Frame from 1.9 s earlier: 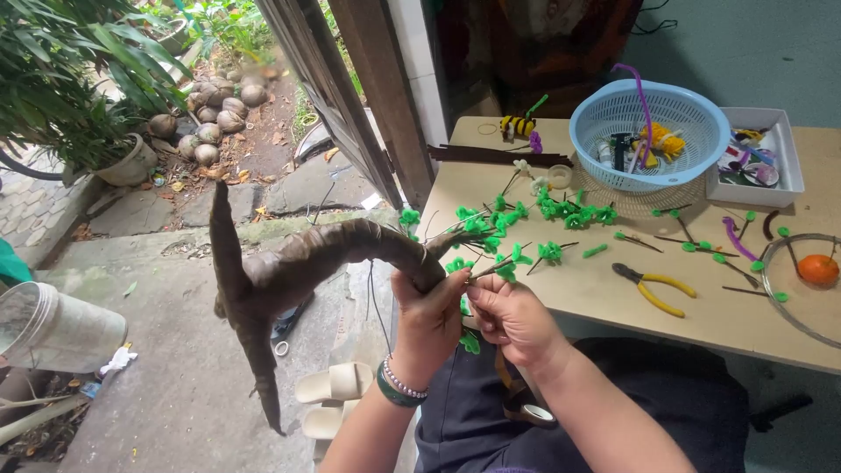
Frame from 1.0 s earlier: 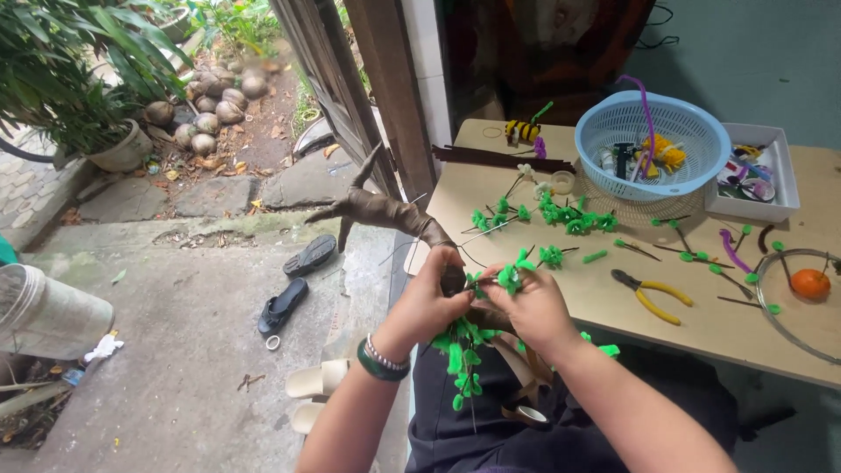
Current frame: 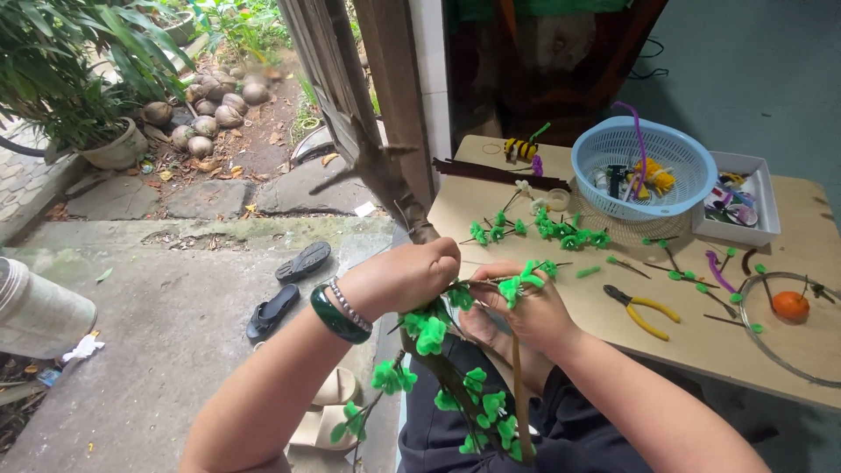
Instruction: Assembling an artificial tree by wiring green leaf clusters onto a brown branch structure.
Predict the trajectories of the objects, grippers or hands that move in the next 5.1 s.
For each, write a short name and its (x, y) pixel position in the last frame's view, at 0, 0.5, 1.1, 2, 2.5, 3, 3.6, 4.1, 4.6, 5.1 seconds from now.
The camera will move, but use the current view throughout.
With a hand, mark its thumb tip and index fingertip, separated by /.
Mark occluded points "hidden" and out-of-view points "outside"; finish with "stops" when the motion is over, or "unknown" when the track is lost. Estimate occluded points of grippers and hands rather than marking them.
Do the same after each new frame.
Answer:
artificial tree with brown trunk and green clusters: (426, 243) (428, 256) (435, 306) (447, 267) (444, 266) (468, 308) (482, 344) (470, 379) (475, 363) (490, 351)
left hand: (452, 265)/(463, 256) (453, 289)/(455, 281) (460, 246)/(444, 234) (433, 257)/(450, 225) (421, 244)/(424, 229) (457, 290)/(463, 264) (464, 322)/(472, 310) (514, 329)/(502, 317) (510, 319)/(506, 313) (511, 320)/(509, 313)
right hand: (463, 293)/(468, 277) (463, 305)/(468, 293) (479, 272)/(483, 259) (485, 228)/(491, 219) (478, 259)/(482, 261) (502, 288)/(493, 294) (500, 326)/(502, 322) (502, 333)/(499, 329) (500, 330)/(498, 321) (502, 317)/(502, 328)

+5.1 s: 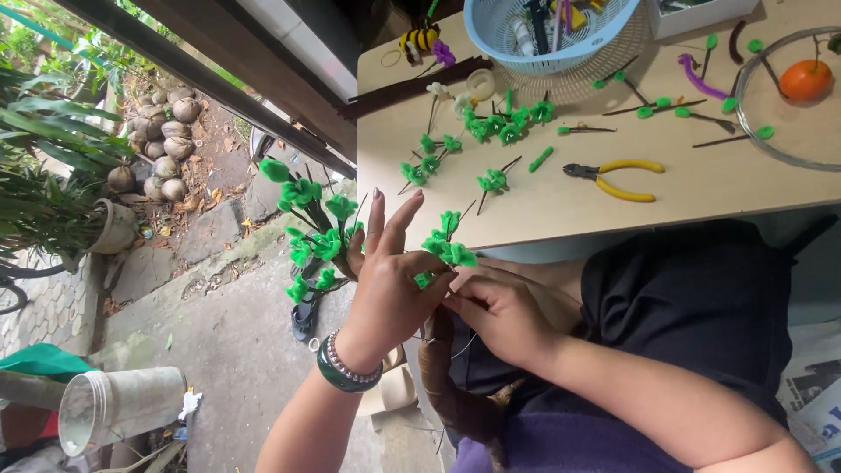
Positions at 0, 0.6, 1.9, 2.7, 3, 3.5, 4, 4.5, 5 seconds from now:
artificial tree with brown trunk and green clusters: (438, 328) (440, 330) (437, 320) (423, 321) (419, 314) (398, 241) (428, 279) (406, 281) (316, 223)
roll of brown floral tape: hidden hidden hidden hidden hidden (531, 378) (537, 375) (531, 386) (517, 400)
left hand: (452, 280)/(446, 275) (466, 298)/(450, 279) (461, 281)/(449, 274) (426, 373)/(432, 353) (431, 374)/(448, 343) (329, 275)/(355, 273) (394, 359)/(392, 342) (412, 276)/(401, 262) (400, 258)/(316, 221)
right hand: (435, 288)/(441, 298) (454, 263)/(472, 280) (445, 267)/(448, 263) (425, 276)/(429, 270) (412, 271)/(412, 266) (450, 195)/(446, 184) (455, 259)/(455, 247) (438, 272)/(444, 265) (415, 241)/(417, 236)

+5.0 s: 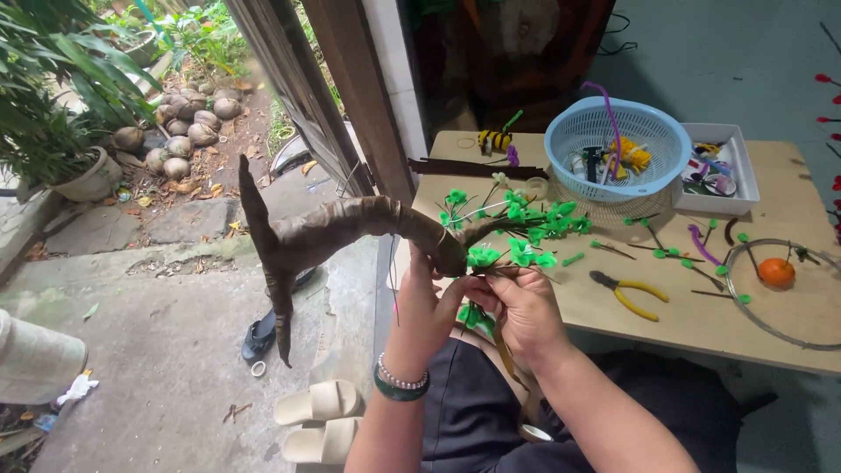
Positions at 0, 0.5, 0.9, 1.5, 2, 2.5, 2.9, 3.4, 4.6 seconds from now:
artificial tree with brown trunk and green clusters: (410, 226) (385, 228) (386, 225) (328, 215) (336, 222) (371, 219) (406, 235) (404, 239) (462, 216)
roll of brown floral tape: (534, 434) (534, 432) (539, 430) (535, 429) (528, 414) (527, 408) (535, 406) (533, 407) (539, 432)
left hand: (473, 277)/(410, 225) (439, 278)/(432, 262) (448, 280)/(451, 271) (410, 239)/(408, 233) (386, 233)/(385, 233) (434, 247)/(433, 247) (474, 278)/(468, 267) (468, 281)/(468, 271) (486, 290)/(491, 282)
right hand: (481, 271)/(484, 268) (462, 277)/(468, 274) (454, 279)/(454, 277) (450, 304)/(453, 313) (504, 326)/(512, 319) (516, 334)/(505, 319) (483, 276)/(474, 275) (479, 287)/(482, 287) (509, 286)/(523, 290)

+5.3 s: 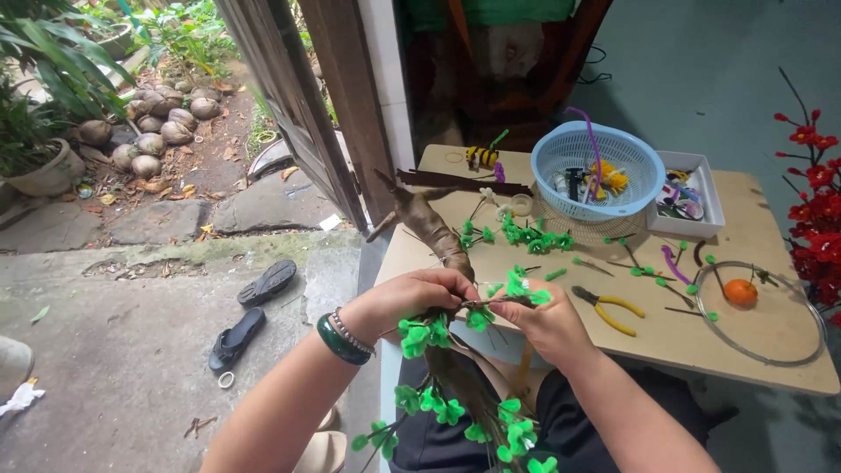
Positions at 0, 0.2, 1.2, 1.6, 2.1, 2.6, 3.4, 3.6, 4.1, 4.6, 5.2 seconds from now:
artificial tree with brown trunk and green clusters: (455, 263) (453, 262) (468, 303) (471, 310) (455, 321) (436, 229) (474, 229) (456, 215) (452, 320) (472, 356) (471, 327)
left hand: (459, 300)/(479, 300) (461, 302)/(476, 296) (471, 348)/(473, 342) (470, 352)/(467, 347) (443, 282)/(444, 264) (415, 230)/(402, 221) (474, 227)/(482, 195) (447, 215)/(461, 202) (432, 275)/(440, 269) (384, 358)/(380, 342) (457, 335)/(447, 333)
right hand: (481, 300)/(487, 299) (482, 308)/(484, 300) (492, 351)/(496, 347) (485, 354)/(472, 338) (509, 294)/(493, 286) (473, 196)/(475, 186) (487, 222)/(481, 217) (491, 236)/(491, 241) (473, 300)/(476, 300) (485, 337)/(482, 334) (468, 361)/(461, 350)

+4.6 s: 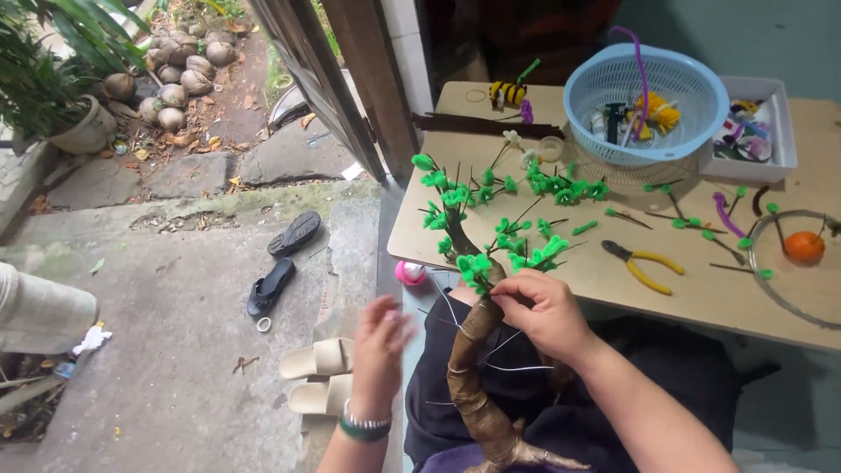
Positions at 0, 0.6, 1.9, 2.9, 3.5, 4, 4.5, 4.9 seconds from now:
artificial tree with brown trunk and green clusters: (481, 318) (481, 289) (481, 280) (480, 299) (471, 314) (479, 302) (482, 302) (473, 306)
left hand: (394, 316)/(390, 299) (465, 297)/(455, 294) (466, 316)/(463, 308) (467, 312)/(464, 304) (455, 309)/(453, 300) (463, 303)/(451, 291) (461, 309)/(451, 297) (456, 312)/(449, 295)
right hand: (496, 298)/(493, 295) (476, 323)/(469, 313) (492, 316)/(492, 313) (481, 287)/(492, 292) (464, 270)/(476, 272) (494, 296)/(509, 301) (470, 348)/(470, 349) (474, 302)/(482, 297)

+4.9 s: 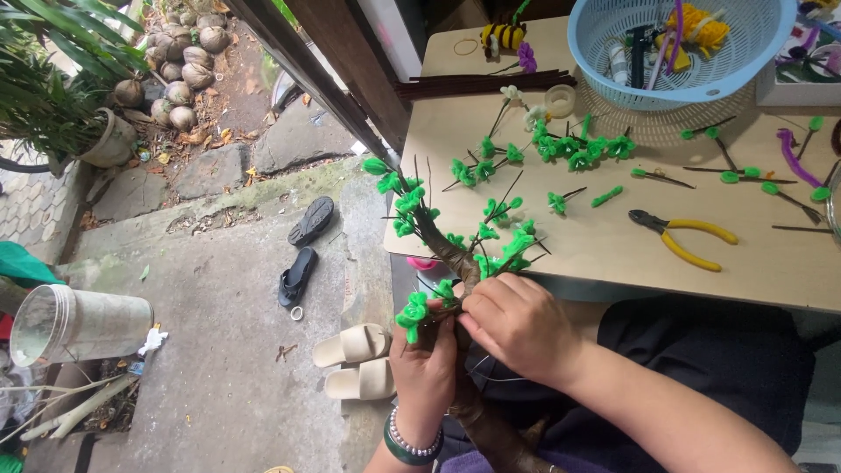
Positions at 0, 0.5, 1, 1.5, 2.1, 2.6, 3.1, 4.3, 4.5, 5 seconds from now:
left hand: (448, 321)/(438, 303) (447, 320)/(444, 304) (446, 321)/(445, 307) (443, 320)/(449, 307) (430, 313)/(433, 305) (433, 311)/(431, 309) (437, 331)/(437, 316) (450, 331)/(445, 324) stops
right hand: (463, 313)/(470, 308) (472, 302)/(459, 295) (481, 326)/(480, 313) (479, 320)/(464, 313) (468, 318)/(460, 312) (463, 318)/(460, 319) (467, 319)/(464, 320) (475, 317)/(472, 309) (459, 339)/(463, 311) (673, 245)/(712, 204)

